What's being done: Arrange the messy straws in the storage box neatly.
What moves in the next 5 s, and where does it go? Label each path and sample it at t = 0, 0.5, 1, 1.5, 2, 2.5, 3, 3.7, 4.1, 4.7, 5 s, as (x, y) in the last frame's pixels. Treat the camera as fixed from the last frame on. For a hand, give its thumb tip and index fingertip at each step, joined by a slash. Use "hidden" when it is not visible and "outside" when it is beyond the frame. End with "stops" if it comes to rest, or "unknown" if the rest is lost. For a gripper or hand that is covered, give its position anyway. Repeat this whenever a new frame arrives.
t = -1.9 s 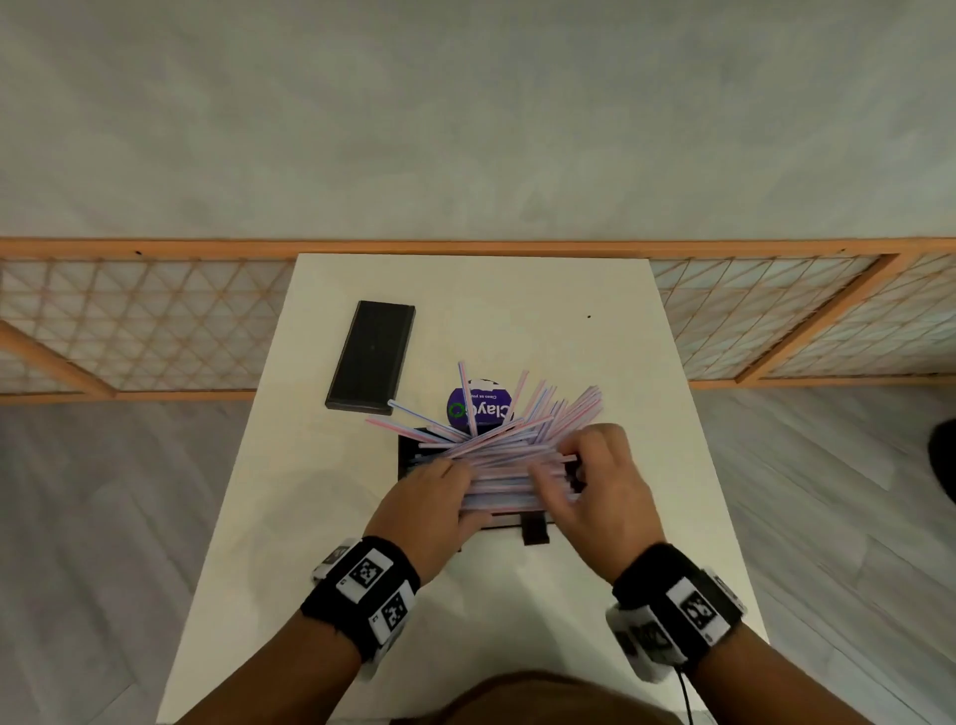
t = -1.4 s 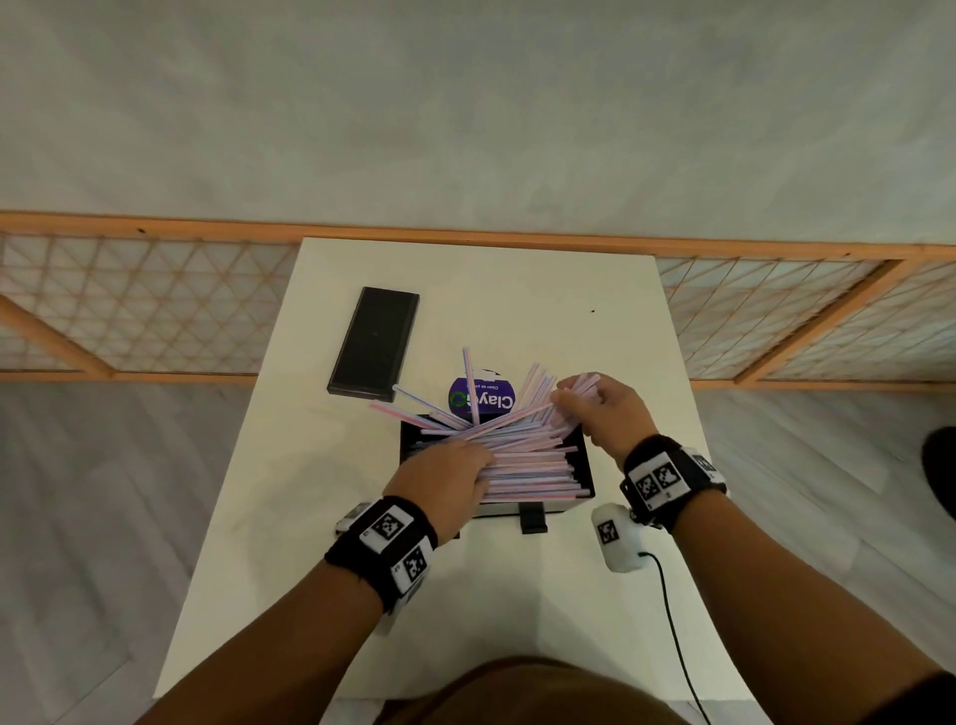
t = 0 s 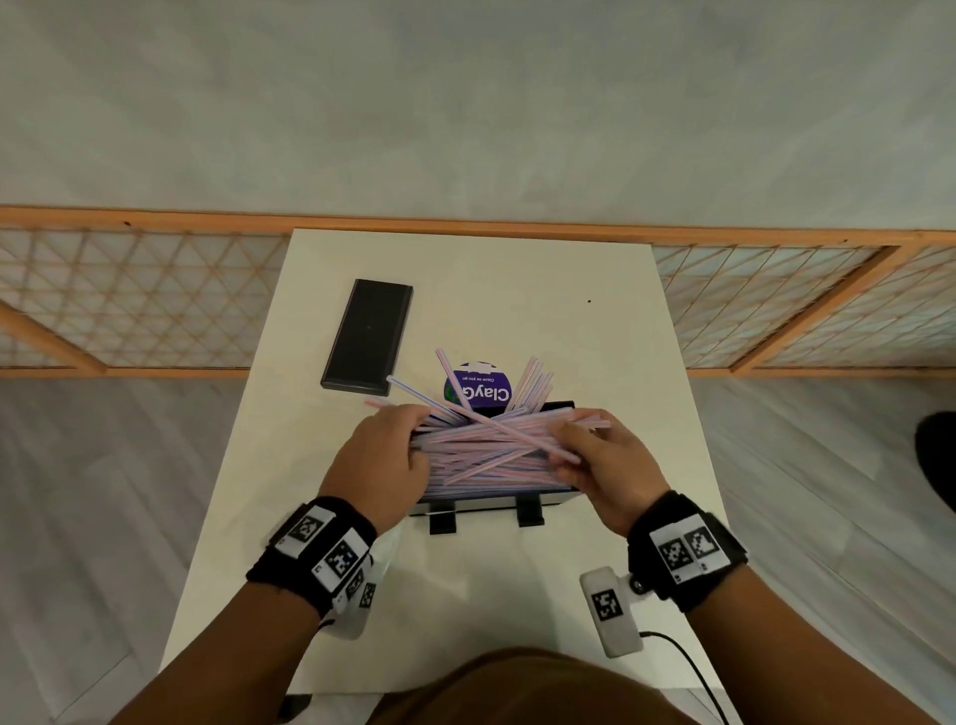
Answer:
pink and blue striped straws: (488, 448) (507, 451) (492, 451) (508, 451) (506, 453) (509, 454) (510, 452) (485, 454) (487, 456) (487, 463) (491, 468)
left hand: (415, 449)/(427, 410) (476, 466)/(483, 428) (436, 462)/(443, 377) (460, 439)/(479, 402) (491, 465)/(504, 424) (492, 461)/(506, 421) (471, 462)/(470, 421) (410, 451)/(420, 437) (479, 475)/(465, 418) (487, 483)/(474, 435) (482, 475)/(475, 438)
right hand: (556, 426)/(562, 426) (544, 436)/(551, 417) (533, 415)/(529, 413) (573, 438)/(567, 422) (513, 377)/(519, 379) (535, 392)/(546, 395) (625, 362)/(633, 366) (540, 446)/(546, 418) (498, 488)/(507, 446) (514, 502)/(505, 455) (512, 472)/(505, 435)

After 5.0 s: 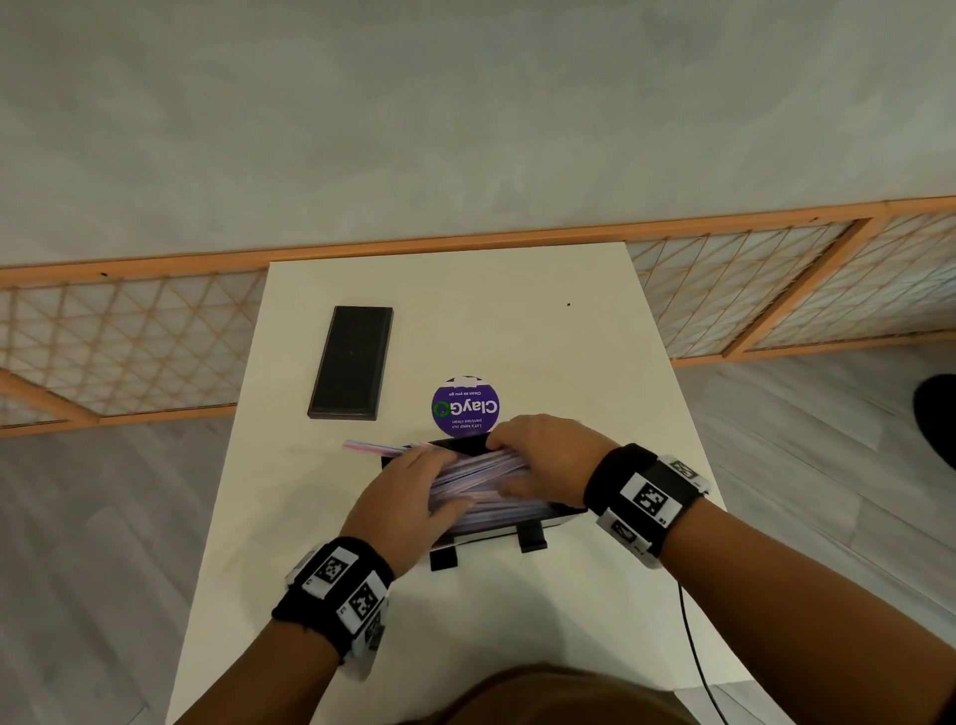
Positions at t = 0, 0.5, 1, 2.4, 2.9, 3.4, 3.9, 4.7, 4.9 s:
pink and blue striped straws: (480, 484) (469, 490) (466, 487) (459, 492) (460, 492) (487, 486) (477, 482) stops
left hand: (470, 493)/(460, 455) (442, 460)/(439, 424) (420, 456)/(436, 432) (302, 450)/(359, 419) (337, 434)/(360, 404) (437, 493)/(441, 493) (469, 551)/(453, 574) (459, 607)/(469, 575) (453, 599)/(466, 578)
right hand: (500, 486)/(491, 449) (516, 469)/(496, 464) (525, 467)/(516, 462) (522, 468)/(517, 465) (535, 461)/(526, 454) (604, 489)/(598, 485) (556, 648)/(561, 594) (551, 645)/(554, 635) (557, 622)/(548, 607)

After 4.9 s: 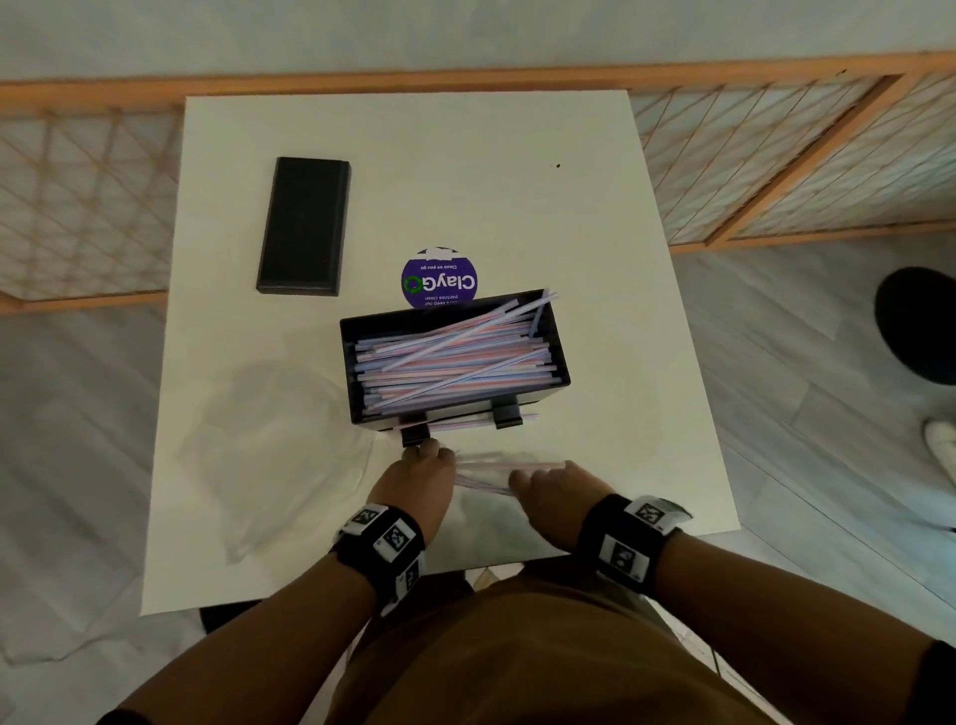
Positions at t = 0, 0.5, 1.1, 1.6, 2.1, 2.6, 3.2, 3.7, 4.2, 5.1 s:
pink and blue striped straws: (453, 362) (453, 362) (438, 367) (448, 358) (481, 355) (512, 341) (464, 351) (450, 360) (456, 364) (467, 359)
left hand: (429, 474)/(442, 455) (464, 451)/(472, 418) (478, 458)/(478, 446) (476, 399)/(472, 396) (461, 357)/(464, 327) (513, 352)/(503, 332) (453, 392)/(428, 314) (464, 410)/(422, 327) (463, 408)/(430, 331) (466, 407)/(437, 338)
right hand: (533, 491)/(524, 479) (612, 399)/(620, 400) (479, 341)/(460, 326) (460, 295)/(455, 276) (505, 337)/(482, 335) (561, 300)/(545, 282) (524, 312)/(518, 303) (447, 387)/(481, 340) (469, 326)/(471, 322) (603, 214)/(596, 220)

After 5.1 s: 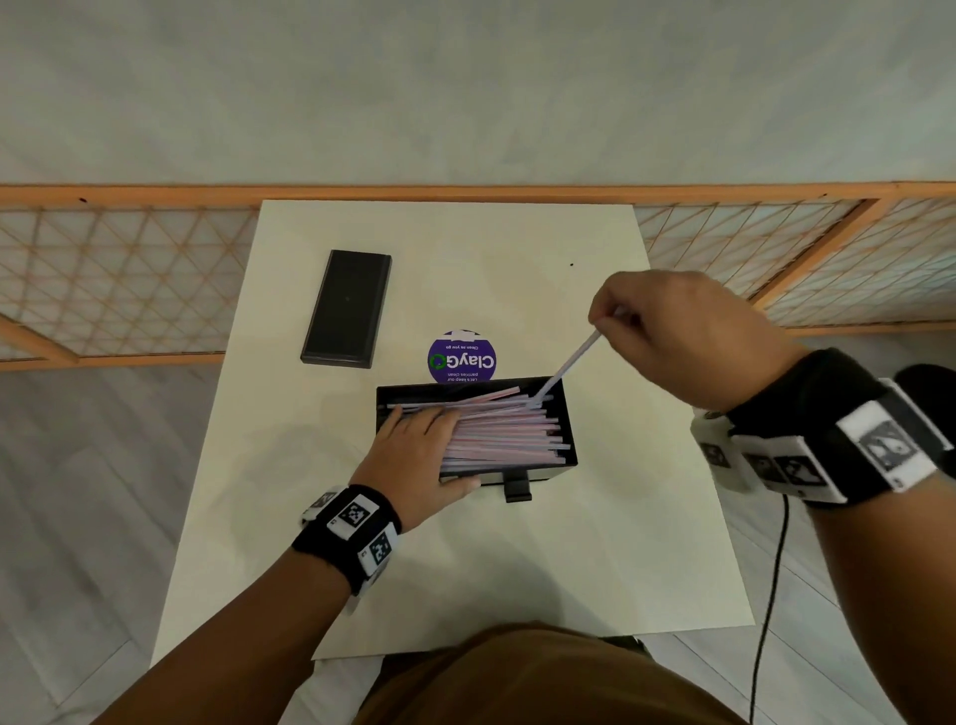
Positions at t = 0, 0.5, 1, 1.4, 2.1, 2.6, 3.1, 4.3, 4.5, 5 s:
pink and blue striped straws: (485, 432) (480, 429) (471, 425) (470, 428) (474, 436) (473, 424) (472, 433) (471, 440) (468, 441) (460, 440)
left hand: (482, 477)/(459, 411) (449, 434)/(430, 374) (478, 439)/(453, 384) (471, 448)/(451, 402) (477, 452)/(456, 407) (459, 444)/(448, 384) (442, 445)/(442, 395) (447, 464)/(443, 409) (445, 454)/(448, 415) (408, 427)/(405, 414)
right hand: (605, 319)/(599, 324) (559, 394)/(550, 383) (473, 450)/(504, 418) (481, 465)/(490, 427) (493, 466)/(497, 435) (510, 453)/(501, 402) (520, 443)/(498, 426) (489, 470)/(498, 423) (495, 463)/(491, 424) (506, 439)/(498, 425)

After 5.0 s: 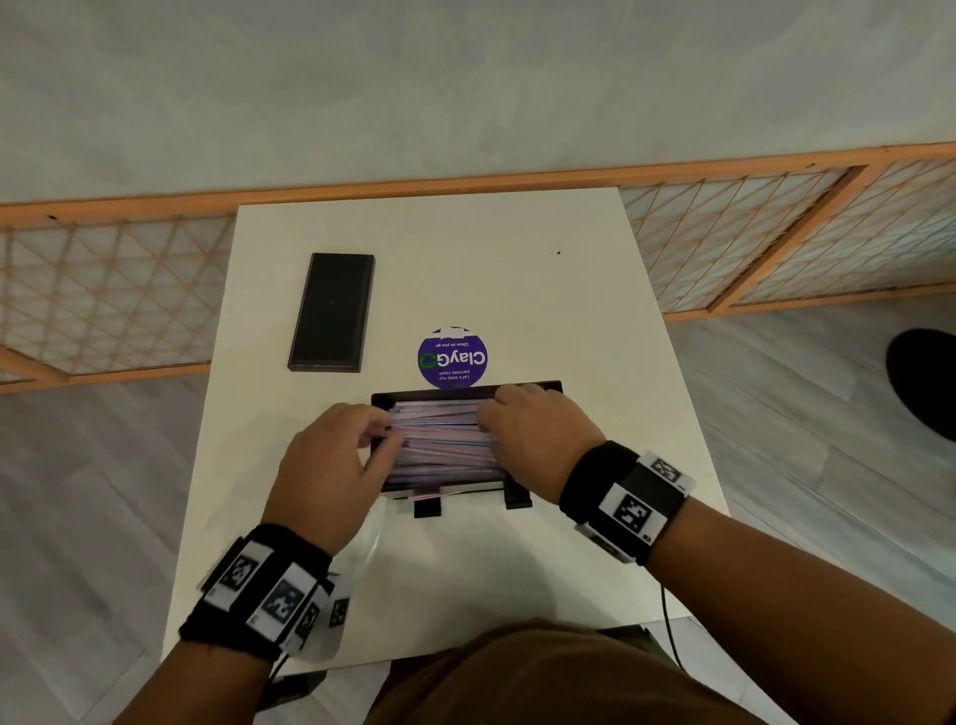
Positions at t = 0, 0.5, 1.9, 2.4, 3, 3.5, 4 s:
pink and blue striped straws: (451, 444) (448, 441) (455, 431) (458, 433) (475, 433) (475, 433) (464, 429)
left hand: (396, 435)/(392, 421) (366, 498)/(364, 505) (345, 523)/(350, 534) (392, 411)/(381, 402) (477, 485)/(455, 401) (484, 477)/(453, 402) (466, 471)/(462, 471)
right hand: (499, 439)/(489, 426) (496, 452)/(498, 455) (489, 508)/(483, 457) (514, 438)/(503, 416) (476, 465)/(496, 431) (517, 431)/(513, 417) (506, 438)/(510, 435)

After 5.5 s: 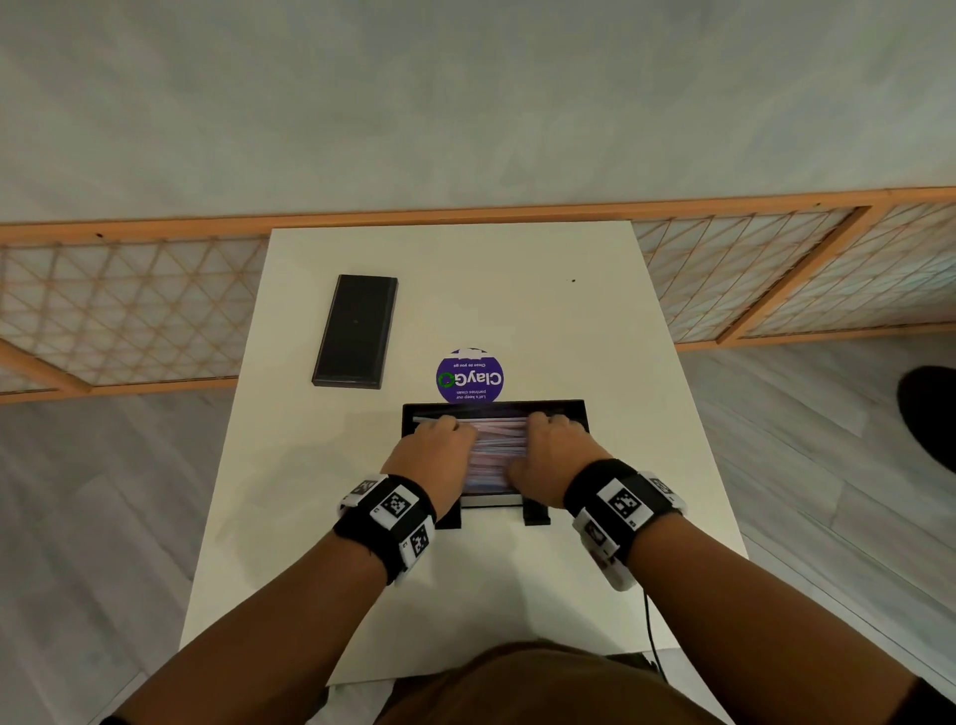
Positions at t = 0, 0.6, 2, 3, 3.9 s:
left hand: (464, 461)/(473, 432) (473, 447)/(474, 428) (413, 431)/(419, 425) (490, 453)/(452, 432) (487, 432)/(427, 417)
right hand: (510, 465)/(533, 439) (484, 488)/(512, 449) (566, 513)/(561, 506) (550, 475)/(559, 461) (541, 463)/(549, 462)

